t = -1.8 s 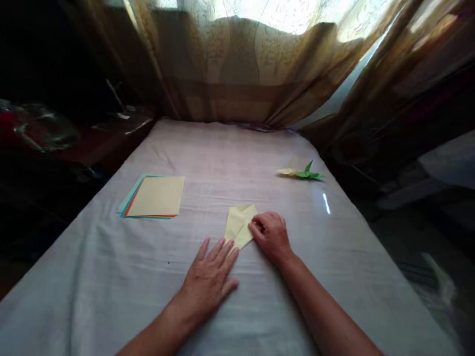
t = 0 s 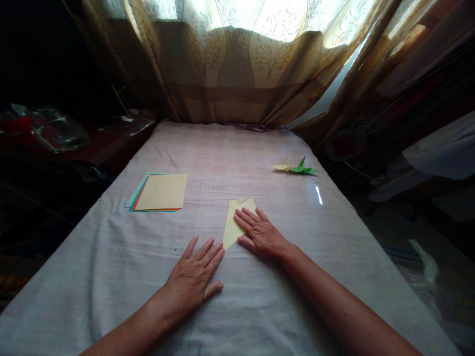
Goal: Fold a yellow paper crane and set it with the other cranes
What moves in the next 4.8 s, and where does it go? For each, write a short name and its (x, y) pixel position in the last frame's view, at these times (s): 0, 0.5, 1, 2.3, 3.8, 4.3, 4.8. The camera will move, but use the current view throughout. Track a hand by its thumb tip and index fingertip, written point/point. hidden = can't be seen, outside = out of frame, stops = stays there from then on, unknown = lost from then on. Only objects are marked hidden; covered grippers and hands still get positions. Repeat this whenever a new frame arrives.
left hand: (223, 284)/(226, 255) (218, 251)/(223, 251) (218, 251)/(224, 245) (219, 264)/(227, 253) (229, 271)/(232, 250) stops
right hand: (238, 240)/(233, 218) (237, 238)/(235, 216) (237, 237)/(235, 215) (237, 236)/(236, 215) (236, 237)/(229, 226) (234, 229)/(228, 218) (244, 249)/(235, 236)

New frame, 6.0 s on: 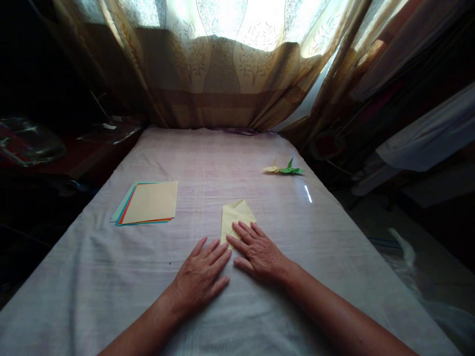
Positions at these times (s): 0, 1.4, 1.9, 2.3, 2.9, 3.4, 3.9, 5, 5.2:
yellow origami paper: (236, 220) (235, 217) (234, 222) (232, 226) (233, 227) (235, 229) (233, 234) (232, 237) (232, 238)
left hand: (229, 279)/(233, 254) (225, 277)/(233, 253) (221, 281)/(231, 257) (210, 287)/(222, 274) (233, 219)/(234, 214) (207, 211)/(210, 215) (209, 234)/(213, 226) (202, 241)/(215, 236) (203, 250)/(216, 236)
right hand: (233, 263)/(226, 239) (230, 250)/(221, 229) (241, 232)/(236, 215) (243, 231)/(242, 215) (246, 232)/(246, 221) (263, 234)/(257, 237) (261, 246)/(249, 238) (260, 251)/(252, 247) (260, 249)/(252, 246)

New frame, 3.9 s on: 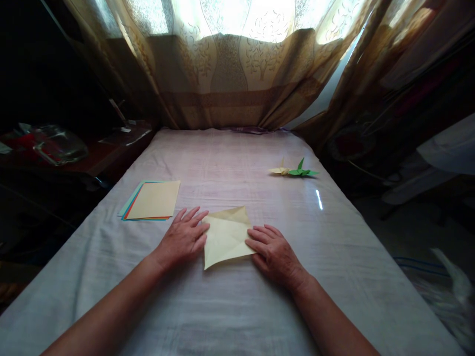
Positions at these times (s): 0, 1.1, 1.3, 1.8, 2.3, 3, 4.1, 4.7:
yellow origami paper: (228, 237) (226, 241) (226, 242) (227, 237) (228, 229) (230, 227) stops
left hand: (204, 235)/(209, 228) (197, 242)/(210, 238) (197, 250)/(211, 238) (201, 258)/(213, 253) (207, 235)/(209, 219) (232, 267)/(235, 235) (226, 252)/(225, 229) (227, 226)/(226, 215)
right hand: (256, 253)/(244, 243) (253, 258)/(244, 253) (253, 257)/(245, 252) (251, 254)/(244, 250) (252, 228)/(247, 226) (249, 221)/(250, 208) (241, 263)/(237, 237) (247, 260)/(243, 239)

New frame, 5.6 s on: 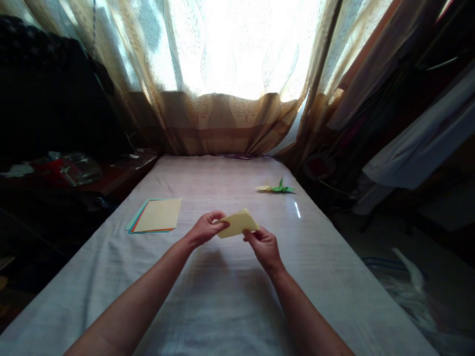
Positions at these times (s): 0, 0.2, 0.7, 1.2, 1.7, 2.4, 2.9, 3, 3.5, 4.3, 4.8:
yellow origami paper: (237, 223) (231, 234) (226, 259) (224, 245) (224, 243) (225, 244) (225, 245) stops
left hand: (228, 222)/(226, 225) (221, 233)/(224, 230) (212, 270)/(222, 266) (216, 252)/(215, 233) (219, 251)/(223, 245) (225, 265)/(228, 246) (229, 270)/(231, 250) (229, 271)/(231, 251) (225, 281)/(227, 252) (220, 287)/(223, 256) (212, 286)/(219, 262)
right hand: (244, 229)/(242, 227) (243, 242)/(235, 237) (239, 266)/(229, 261) (235, 245)/(234, 246) (234, 244)/(234, 236) (236, 248)/(235, 241) (236, 250)/(235, 242) (237, 251)/(235, 242) (226, 266)/(227, 244) (231, 270)/(233, 245) (232, 256)/(232, 238)

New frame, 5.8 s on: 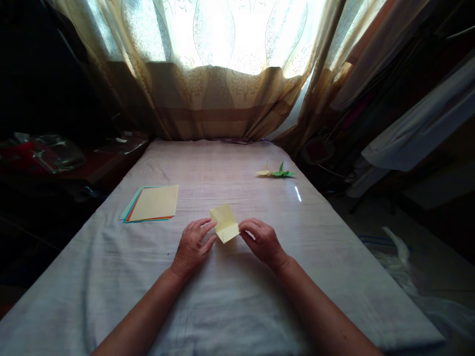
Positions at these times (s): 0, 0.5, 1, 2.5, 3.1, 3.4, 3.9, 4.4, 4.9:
left hand: (213, 236)/(216, 224) (213, 238)/(217, 229) (215, 239)/(218, 229) (206, 249)/(212, 251) (215, 244)/(214, 249) (212, 241)/(215, 229) (233, 261)/(232, 242) (237, 268)/(233, 242) (236, 269)/(233, 242)
right hand: (241, 230)/(236, 234) (242, 242)/(235, 240) (241, 241)/(235, 240) (231, 241)/(229, 242) (234, 236)/(233, 238) stops

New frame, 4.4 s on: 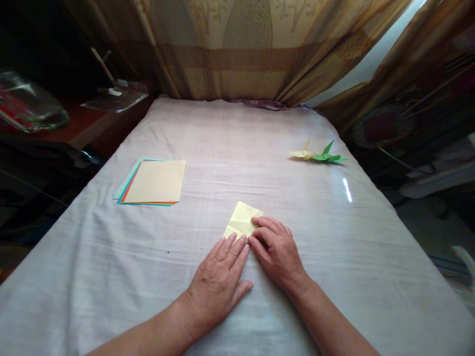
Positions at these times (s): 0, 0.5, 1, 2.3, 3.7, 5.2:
yellow origami paper: (242, 222) (241, 222) (241, 222) (239, 225) (254, 222) (259, 221)
left hand: (254, 282)/(252, 247) (253, 283)/(250, 246) (253, 282)/(250, 246) (230, 283)/(231, 250) (229, 228)/(229, 229) (242, 222)/(244, 211)
right hand: (251, 236)/(252, 239) (252, 236)/(253, 240) (255, 234)/(251, 233) (253, 235)/(250, 235) (263, 238)/(264, 211) (275, 232)/(276, 215)

